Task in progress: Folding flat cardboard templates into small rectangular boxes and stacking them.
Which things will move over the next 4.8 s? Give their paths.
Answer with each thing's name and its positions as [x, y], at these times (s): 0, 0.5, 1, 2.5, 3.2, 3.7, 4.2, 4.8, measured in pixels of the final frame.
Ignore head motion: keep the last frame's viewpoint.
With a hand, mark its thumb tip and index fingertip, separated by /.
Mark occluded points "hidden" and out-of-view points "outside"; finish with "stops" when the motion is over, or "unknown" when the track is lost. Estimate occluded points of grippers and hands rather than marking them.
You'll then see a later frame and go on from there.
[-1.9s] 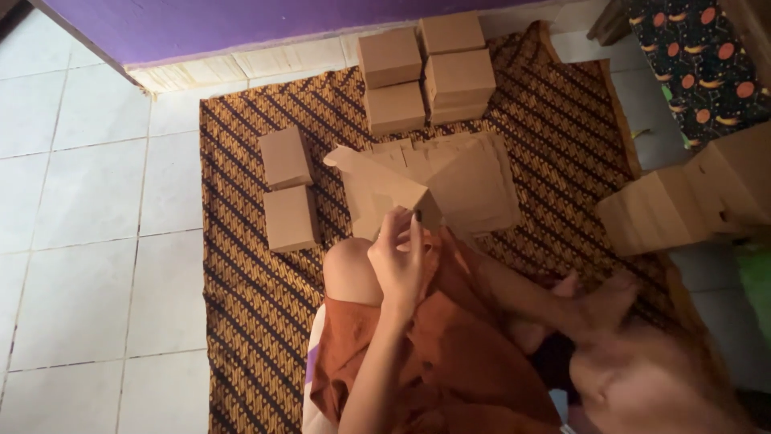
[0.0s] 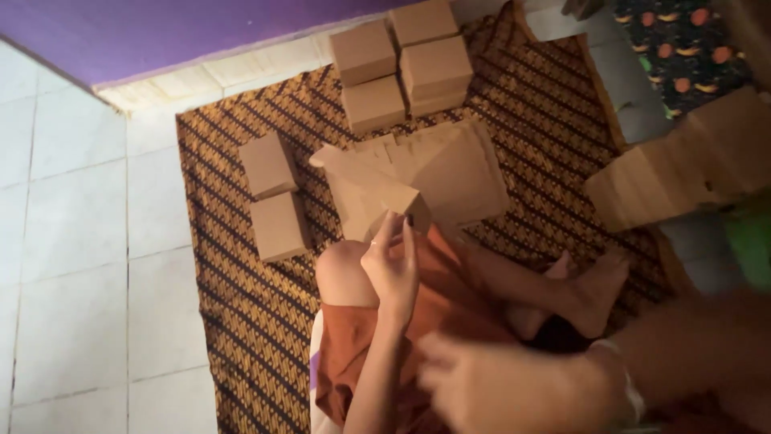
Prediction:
partly folded brown cardboard box template: [379, 193] [380, 203] [383, 201] [406, 196] [419, 209] [425, 213] [420, 211] [417, 211]
left hand: [407, 223]/[398, 212] [410, 229]/[405, 214] [414, 228]/[409, 212] [447, 208]/[442, 216] [462, 224]/[461, 229] [470, 221]/[475, 223] [469, 210]/[469, 211] [466, 212]/[467, 211]

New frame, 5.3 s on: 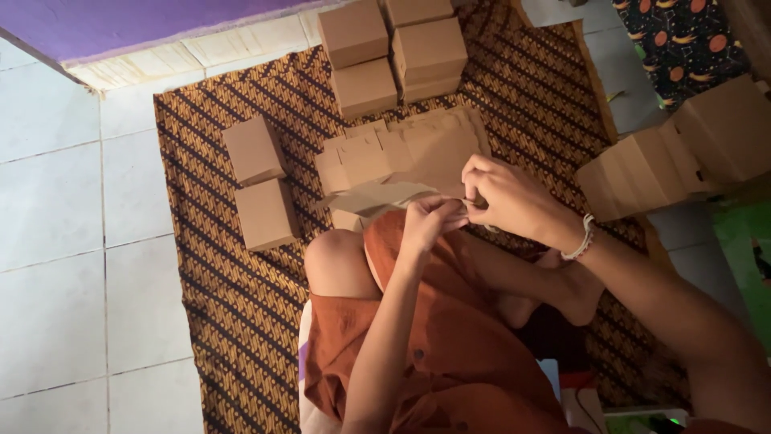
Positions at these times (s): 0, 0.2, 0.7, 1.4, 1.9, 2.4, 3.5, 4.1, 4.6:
partly folded brown cardboard box template: [410, 195] [409, 193] [406, 190] [413, 178] [420, 186] [422, 188] [423, 191] [423, 190] [417, 188]
left hand: [458, 202]/[459, 201] [458, 202]/[460, 203] [450, 196]/[457, 200] [443, 188]/[446, 187] [441, 196]/[442, 191] [447, 204]/[445, 198] [448, 207]/[431, 191] [442, 200]/[431, 186] [445, 198]/[434, 189]
right hand: [472, 208]/[482, 203] [471, 206]/[479, 202] [467, 195]/[477, 200] [450, 228]/[442, 194] [469, 238]/[459, 209] [470, 217]/[466, 190] [470, 214]/[464, 189] [470, 215]/[465, 186] [459, 204]/[458, 197]

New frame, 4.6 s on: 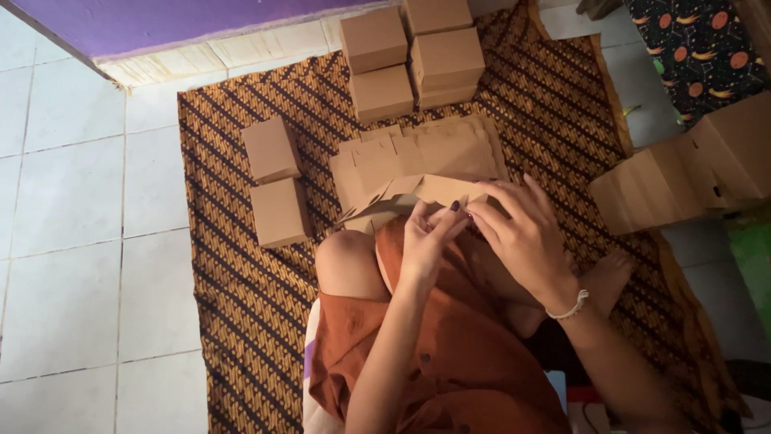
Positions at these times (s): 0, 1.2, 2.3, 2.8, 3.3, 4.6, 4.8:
partly folded brown cardboard box template: [429, 194] [414, 199] [426, 185] [426, 174] [432, 176] [411, 195] [409, 197]
left hand: [457, 205]/[446, 195] [465, 213]/[444, 198] [422, 201]/[417, 182] [415, 195]/[406, 174] [388, 198]/[394, 182] [431, 183]/[430, 196] [442, 198]/[414, 206]
right hand: [470, 211]/[470, 205] [470, 204]/[476, 207] [509, 211]/[512, 194] [498, 197]/[534, 168] [465, 188]/[480, 180] [511, 200]/[503, 190] [504, 200]/[499, 190]

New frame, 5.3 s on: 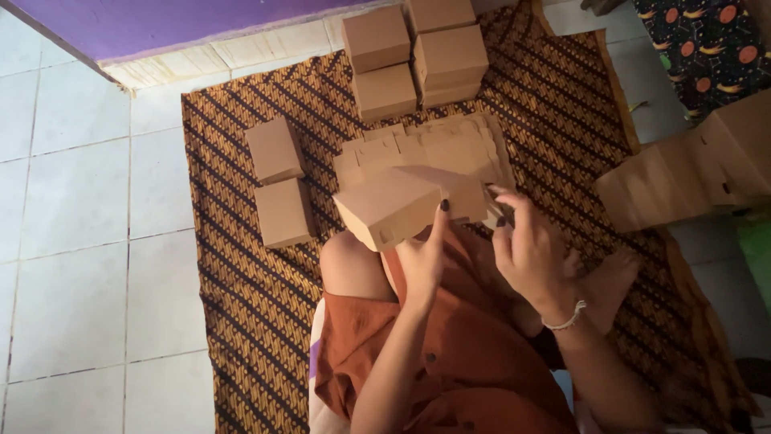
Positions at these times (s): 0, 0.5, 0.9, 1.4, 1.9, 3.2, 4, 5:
partly folded brown cardboard box template: [416, 203] [407, 203] [422, 217] [430, 211] [432, 213] [433, 216] [441, 217] [424, 222]
left hand: [448, 204]/[416, 197] [447, 209]/[414, 204] [460, 221]/[443, 215] [477, 223]/[460, 215] [488, 228]/[468, 214] [482, 224]/[477, 226] [434, 208]/[440, 219] [358, 236]/[367, 231]
right hand: [498, 215]/[496, 200] [508, 208]/[512, 209] [512, 202]/[517, 206] [502, 204]/[509, 208] [500, 205]/[505, 205] [490, 211]/[492, 212] [468, 251]/[445, 227] [487, 217]/[482, 203]

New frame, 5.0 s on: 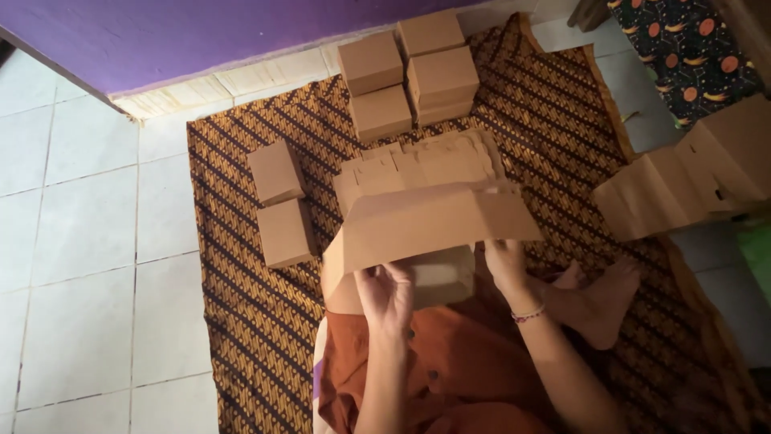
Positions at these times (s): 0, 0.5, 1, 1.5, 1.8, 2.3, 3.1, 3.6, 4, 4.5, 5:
partly folded brown cardboard box template: [424, 239] [411, 231] [409, 214] [414, 222] [420, 227] [424, 218] [422, 226] [420, 232] stops
left hand: [357, 255]/[367, 249] [433, 233]/[429, 209] [475, 218]/[456, 203] [486, 238]/[468, 219] [495, 251]/[477, 235] [494, 249]/[479, 236] [471, 234]/[468, 229] [462, 222]/[464, 225] [466, 223]/[464, 231] [464, 222]/[463, 234] [456, 223]/[460, 237]
right hand: [487, 232]/[481, 218] [484, 220]/[488, 211] [469, 229]/[465, 205] [474, 238]/[492, 198] [478, 226]/[492, 226] [482, 207]/[502, 214] [493, 211]/[504, 210] [496, 222]/[499, 221] [489, 229]/[492, 228] [484, 232]/[488, 231] [482, 233]/[482, 229]

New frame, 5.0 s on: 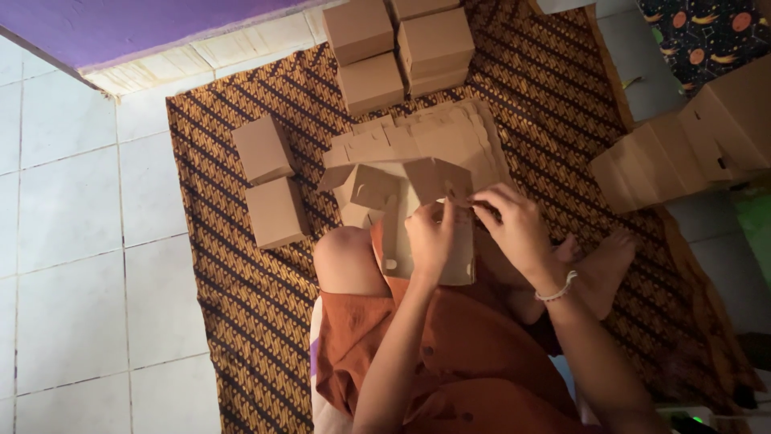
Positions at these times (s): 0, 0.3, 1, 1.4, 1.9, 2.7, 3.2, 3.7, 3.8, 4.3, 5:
partly folded brown cardboard box template: [408, 211] [406, 209] [404, 207] [401, 208] [400, 210] [405, 203] [411, 205] [425, 217] [425, 217] [426, 217] [438, 217]
left hand: [448, 199]/[452, 212] [445, 199]/[446, 203] [445, 206]/[446, 193] [442, 207]/[443, 191] [450, 211]/[448, 209] [456, 211]/[453, 213] [471, 239]/[460, 207] [403, 186]/[414, 187] [409, 182]/[412, 184] [391, 194]/[392, 190] [443, 209]/[435, 201]
right hand: [474, 208]/[474, 204] [475, 205]/[473, 203] [473, 199]/[471, 198] [469, 198]/[467, 196] [469, 207]/[459, 202] [444, 216]/[438, 191] [451, 202]/[448, 192] [461, 195]/[452, 190] [460, 197]/[451, 193] [464, 194]/[457, 191] [456, 193]/[457, 188]

